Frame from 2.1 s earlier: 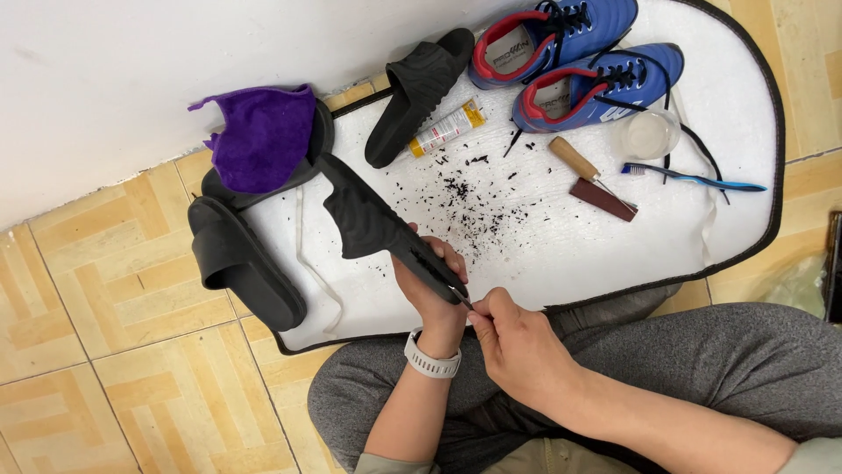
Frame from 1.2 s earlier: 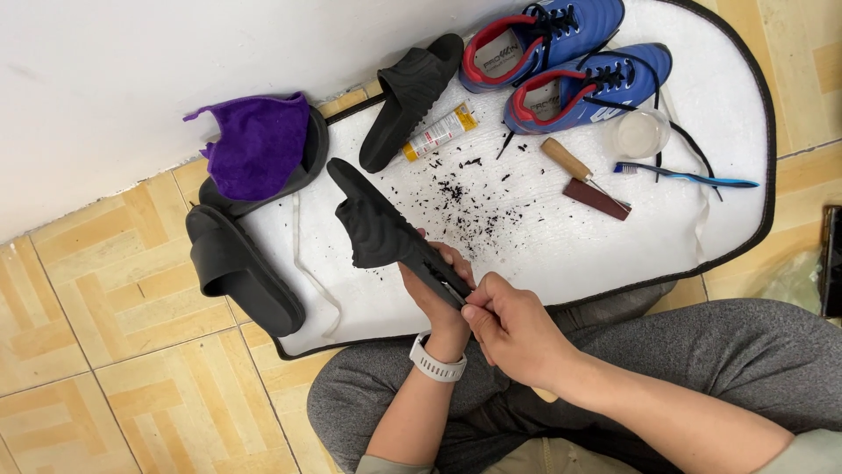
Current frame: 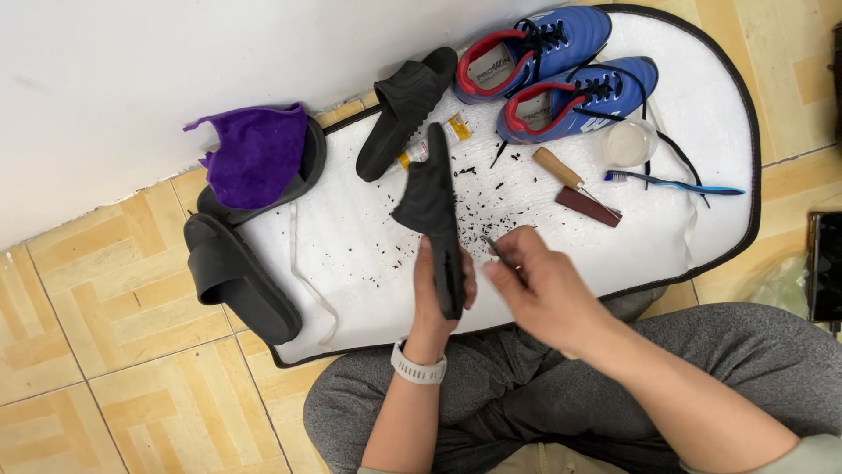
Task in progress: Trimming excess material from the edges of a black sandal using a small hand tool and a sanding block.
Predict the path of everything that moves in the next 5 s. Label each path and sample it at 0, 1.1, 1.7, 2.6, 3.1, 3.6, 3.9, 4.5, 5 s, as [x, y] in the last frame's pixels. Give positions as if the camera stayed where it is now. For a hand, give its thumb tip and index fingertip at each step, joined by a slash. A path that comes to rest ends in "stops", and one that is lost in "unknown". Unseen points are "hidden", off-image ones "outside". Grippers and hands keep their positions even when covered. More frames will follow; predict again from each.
black slide sandal: [437, 217] [427, 224] [420, 232] [442, 227] [408, 222] [381, 259] stops
wooden-handled trimming tool: [508, 263] [491, 287] [485, 291] [494, 276] [463, 266] [449, 298] [448, 300] [451, 301] [451, 307]
left hand: [426, 239]/[461, 247] [467, 284]/[453, 240] [464, 292]/[445, 220] [487, 280]/[458, 228] [450, 261]/[430, 224] [378, 244]/[409, 240] [382, 242]/[407, 240] [384, 241]/[409, 238] [379, 243]/[397, 241]
right hand: [493, 268]/[492, 257] [497, 294]/[499, 273] [493, 299]/[496, 301] [498, 274]/[503, 276] [484, 293]/[463, 257] [476, 320]/[443, 281] [474, 321]/[441, 283] [474, 322]/[449, 283] [457, 324]/[470, 322]

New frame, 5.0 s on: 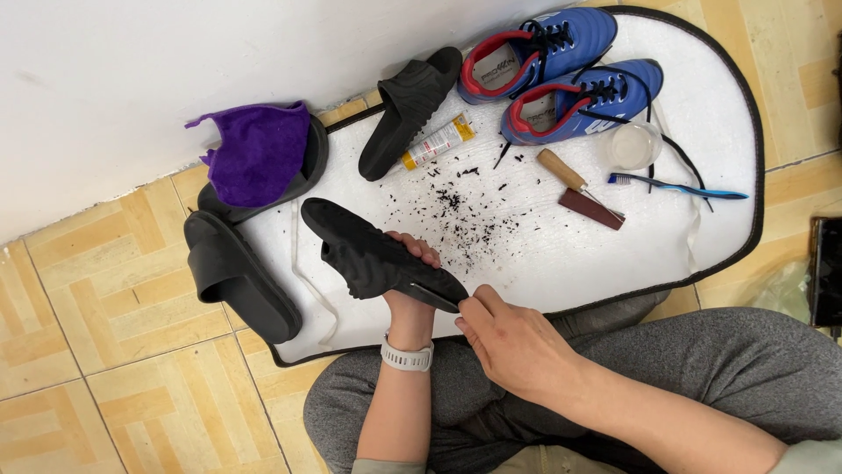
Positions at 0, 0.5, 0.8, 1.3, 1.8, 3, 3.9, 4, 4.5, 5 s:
black slide sandal: [379, 258] [379, 264] [369, 263] [376, 265] [379, 265] [383, 266] [375, 261] [374, 261] [362, 264] [360, 264]
wooden-handled trimming tool: [455, 308] [459, 317] [465, 320] [461, 324] [459, 325] [462, 324] [463, 315] [462, 317] [454, 306] [473, 318]
left hand: [382, 243]/[400, 240] [379, 250]/[400, 243] [372, 252]/[388, 243] [382, 254]/[398, 244] [385, 255]/[400, 245] [389, 259]/[408, 250] [385, 253]/[396, 247] [381, 251]/[395, 246] [369, 253]/[385, 246] [365, 254]/[383, 246]
right hand: [461, 326]/[474, 323] [465, 329]/[475, 332] [470, 332]/[480, 334] [466, 334]/[476, 327] [464, 333]/[470, 328] [462, 333]/[471, 324] [469, 328]/[480, 325] [465, 331]/[475, 326] [458, 326]/[453, 299] [469, 337]/[470, 307]

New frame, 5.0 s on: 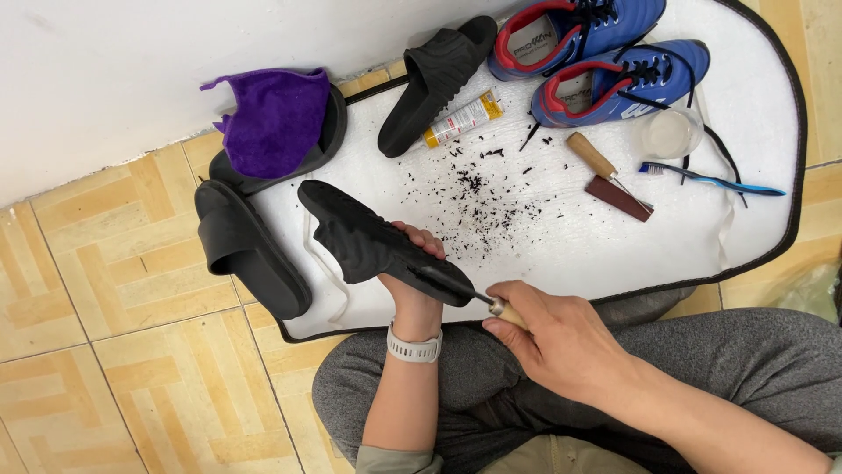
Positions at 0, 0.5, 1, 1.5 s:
black slide sandal: [378, 245] [440, 236] [429, 239] [429, 237]
wooden-handled trimming tool: [497, 307] [506, 292] [495, 294] [497, 288]
left hand: [384, 235]/[402, 227] [442, 220]/[468, 232] [437, 227]/[458, 234] [431, 230]/[459, 245]
right hand: [493, 326]/[495, 295] [512, 311]/[489, 266] [516, 311]/[490, 272] [514, 303]/[497, 266]

